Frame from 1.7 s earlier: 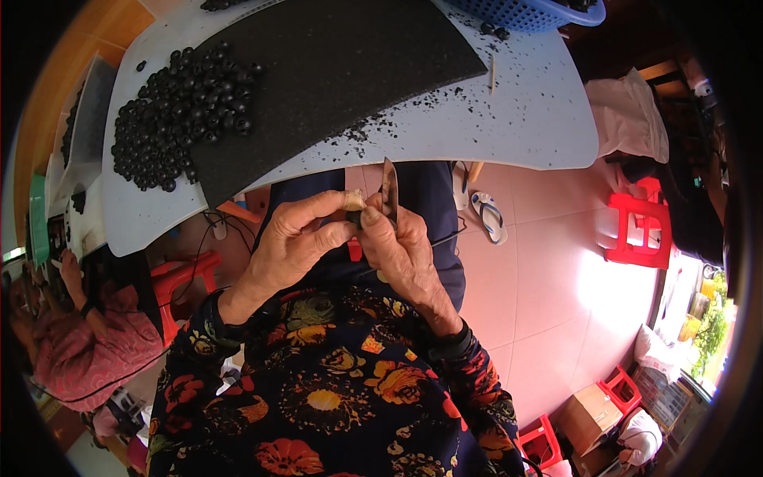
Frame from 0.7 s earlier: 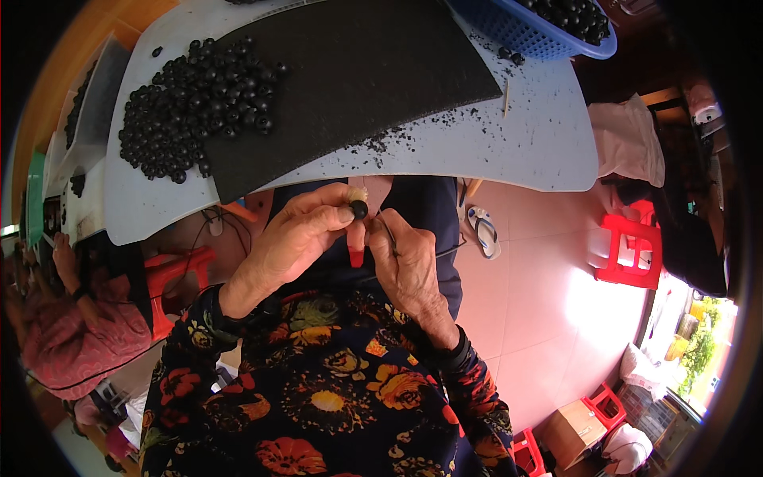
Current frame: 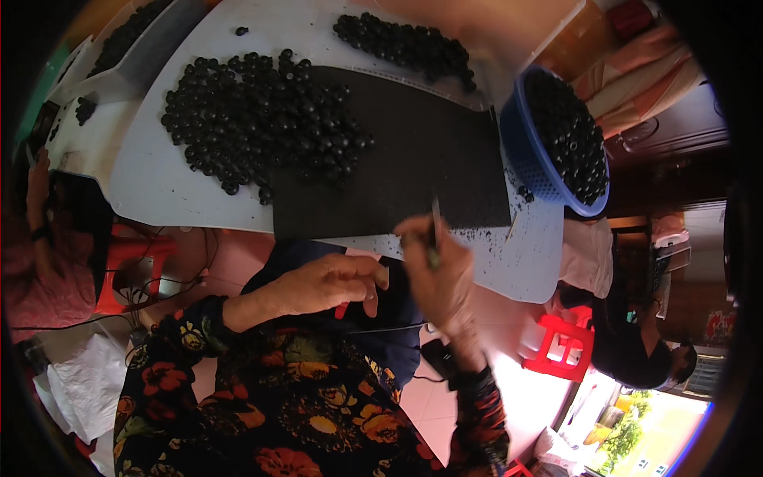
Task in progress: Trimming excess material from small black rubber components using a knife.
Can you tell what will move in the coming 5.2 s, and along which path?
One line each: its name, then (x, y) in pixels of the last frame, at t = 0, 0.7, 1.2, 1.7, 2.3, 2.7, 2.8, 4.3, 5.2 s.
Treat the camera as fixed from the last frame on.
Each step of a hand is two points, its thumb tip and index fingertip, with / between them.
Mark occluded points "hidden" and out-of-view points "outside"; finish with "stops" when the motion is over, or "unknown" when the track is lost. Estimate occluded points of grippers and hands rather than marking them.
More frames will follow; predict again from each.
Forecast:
small knife with pale yellow handle: (435, 241) (395, 138) (403, 261) (434, 276) (395, 286) (392, 286) (392, 286) (385, 303) (406, 298)
small black rubber piece: hidden (383, 148) (389, 204) (394, 269) (395, 272) (397, 273) (397, 274) (386, 288) (389, 295)
left hand: (368, 292)/(389, 286) (366, 260)/(379, 266) (378, 249)/(392, 243) (387, 280)/(402, 268) (382, 283)/(402, 267) (382, 282)/(404, 266) (382, 282)/(402, 268) (371, 294)/(390, 284) (381, 304)/(394, 290)
right hand: (410, 234)/(409, 222) (385, 157)/(392, 140) (393, 267)/(401, 238) (412, 269)/(403, 270) (389, 291)/(401, 288) (383, 292)/(399, 290) (383, 292)/(399, 290) (377, 301)/(390, 306) (396, 299)/(377, 306)

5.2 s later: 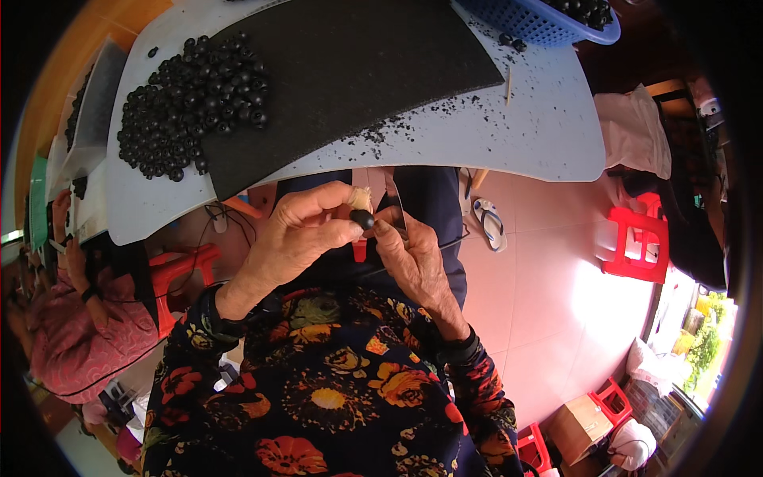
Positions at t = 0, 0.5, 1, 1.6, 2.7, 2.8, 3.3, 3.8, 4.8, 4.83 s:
small knife with pale yellow handle: (399, 217) (404, 213) (406, 210) (413, 209) (421, 228) (422, 228) (411, 240) (371, 145) (378, 147) (375, 158)
small black rubber piece: (362, 219) (368, 219) (369, 211) (370, 212) (372, 214) (373, 214) (367, 205) (335, 152) hidden hidden
left hand: (353, 233)/(369, 211) (360, 231)/(372, 205) (363, 221)/(376, 202) (361, 222)/(374, 203) (353, 212)/(379, 208) (356, 213)/(382, 209) (351, 209)/(375, 203) (321, 187)/(355, 182) (300, 167)/(326, 166) (302, 166)/(330, 163)
right hand: (382, 222)/(372, 236) (385, 213)/(371, 230) (381, 210)/(375, 219) (392, 204)/(379, 215) (377, 227)/(381, 203) (375, 227)/(381, 207) (368, 233)/(369, 211) (327, 148)/(330, 130) (330, 163)/(339, 139) (330, 170)/(337, 147)

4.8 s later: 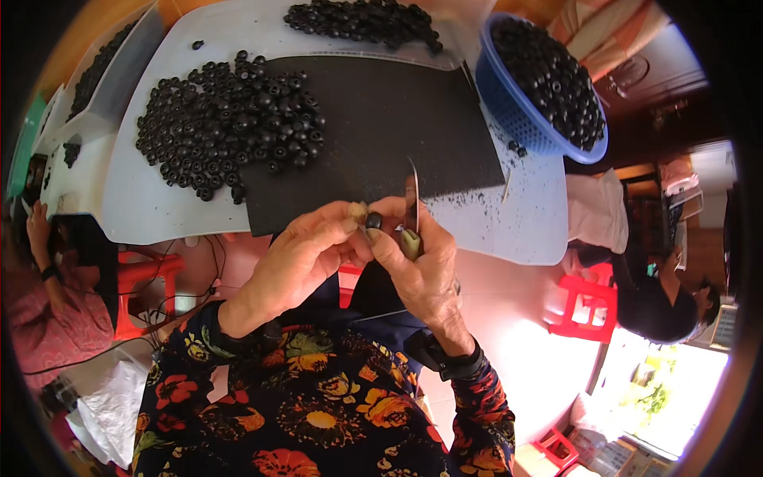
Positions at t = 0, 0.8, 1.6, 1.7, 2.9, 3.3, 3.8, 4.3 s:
small knife with pale yellow handle: (410, 229) (430, 261) (420, 265) (421, 265) (387, 275) (384, 274) (381, 284) (401, 296)
small black rubber piece: (373, 221) (393, 249) (381, 258) (382, 258) (385, 258) (381, 260) (381, 267) (379, 282)
left hand: (351, 222)/(373, 224) (384, 246)/(394, 240) (374, 270)/(386, 247) (374, 270)/(387, 246) (371, 268)/(389, 251) (372, 267)/(386, 253) (376, 274)/(389, 262) (373, 288)/(387, 277)
right hand: (373, 230)/(379, 211) (400, 256)/(398, 243) (391, 259)/(389, 257) (394, 259)/(389, 257) (376, 281)/(393, 277) (377, 280)/(392, 277) (374, 282)/(390, 279) (389, 285)/(397, 291)

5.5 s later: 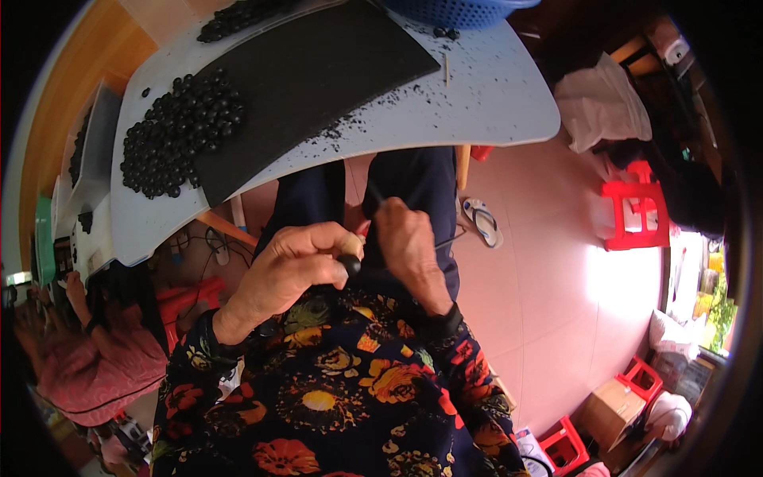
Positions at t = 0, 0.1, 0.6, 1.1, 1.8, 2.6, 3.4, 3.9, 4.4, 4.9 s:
small knife with pale yellow handle: (384, 207) (400, 197) (402, 226) (415, 212) (434, 190) outside (316, 97) (368, 145) (376, 165) (371, 167)
small black rubber piece: (349, 265) (345, 242) (367, 227) (384, 222) (390, 207) hidden hidden hidden hidden hidden
small black rubber piece: hidden hidden hidden hidden hidden hidden (290, 111) (312, 162) (326, 168) (328, 169)
left hand: (338, 261)/(353, 254) (339, 254)/(353, 248) (360, 238)/(378, 224) (383, 237)/(387, 206) (377, 211)/(394, 202) (293, 176)/(310, 169) (265, 161)/(282, 154) (305, 169)/(320, 154) (318, 178)/(334, 159) (319, 179)/(332, 162)
right hand: (376, 218)/(384, 224) (395, 205)/(398, 216) (374, 228)/(373, 242) (396, 211)/(389, 234) (419, 183)/(401, 208) outside (296, 119)/(294, 102) (338, 155)/(328, 150) (346, 161)/(345, 178) (338, 168)/(339, 183)

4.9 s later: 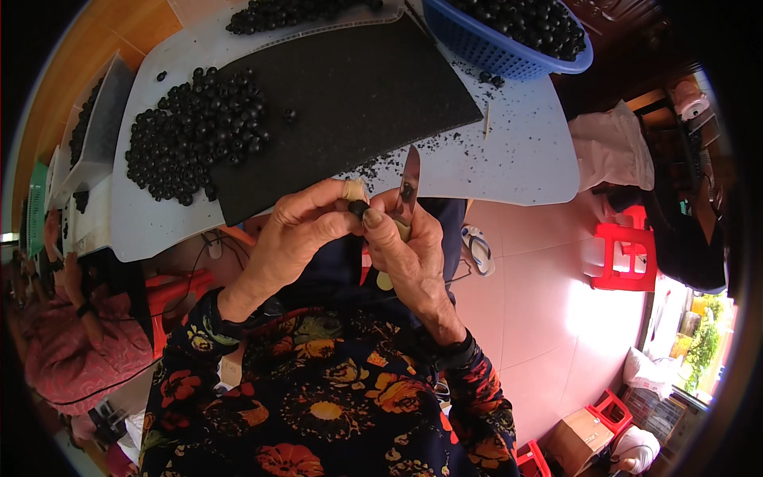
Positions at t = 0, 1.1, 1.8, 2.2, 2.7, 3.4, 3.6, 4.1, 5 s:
small knife with pale yellow handle: (403, 215) (368, 232) (377, 222) (407, 242) (415, 249) (401, 259) (422, 262) (389, 206) (345, 120)
small black rubber piece: (359, 209) (359, 215) (359, 258) (359, 239) (366, 239) (364, 243) (359, 227) (349, 205) hidden
small black rubber piece: (290, 116) (290, 116) (290, 116) (290, 116) (290, 116) (290, 116) (290, 116) (290, 116) (319, 131)
left hand: (350, 219)/(363, 201) (351, 220)/(369, 207) (345, 260)/(360, 246) (354, 250)/(368, 232) (351, 247)/(374, 241) (342, 239)/(369, 234) (341, 225)/(369, 219) (320, 201)/(349, 207) (298, 183)/(324, 181)
right hand: (371, 212)/(367, 223) (362, 242)/(376, 234) (377, 230)/(387, 234) (378, 233)/(373, 243) (388, 239)/(373, 250) (362, 250)/(359, 227) (376, 244)/(377, 229) (341, 208)/(349, 190) (325, 140)/(330, 120)

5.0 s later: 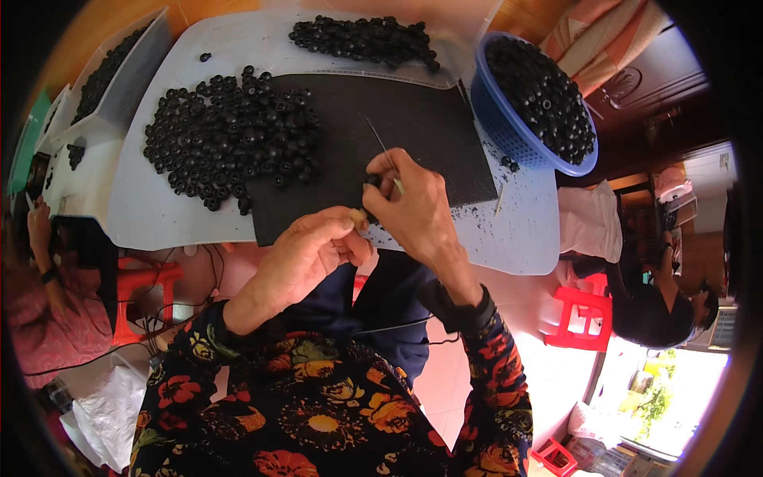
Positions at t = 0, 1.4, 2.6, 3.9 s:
small knife with pale yellow handle: (395, 176) (409, 283) (392, 280) (417, 299)
small black rubber piece: (373, 181) (392, 258) (398, 268) (403, 304)
left hand: (344, 224)/(368, 228) (377, 260)/(395, 250) (379, 276)/(397, 267) (395, 305)/(404, 295)
right hand: (373, 189)/(379, 171) (397, 269)/(401, 268) (384, 282)/(400, 279) (408, 286)/(407, 295)

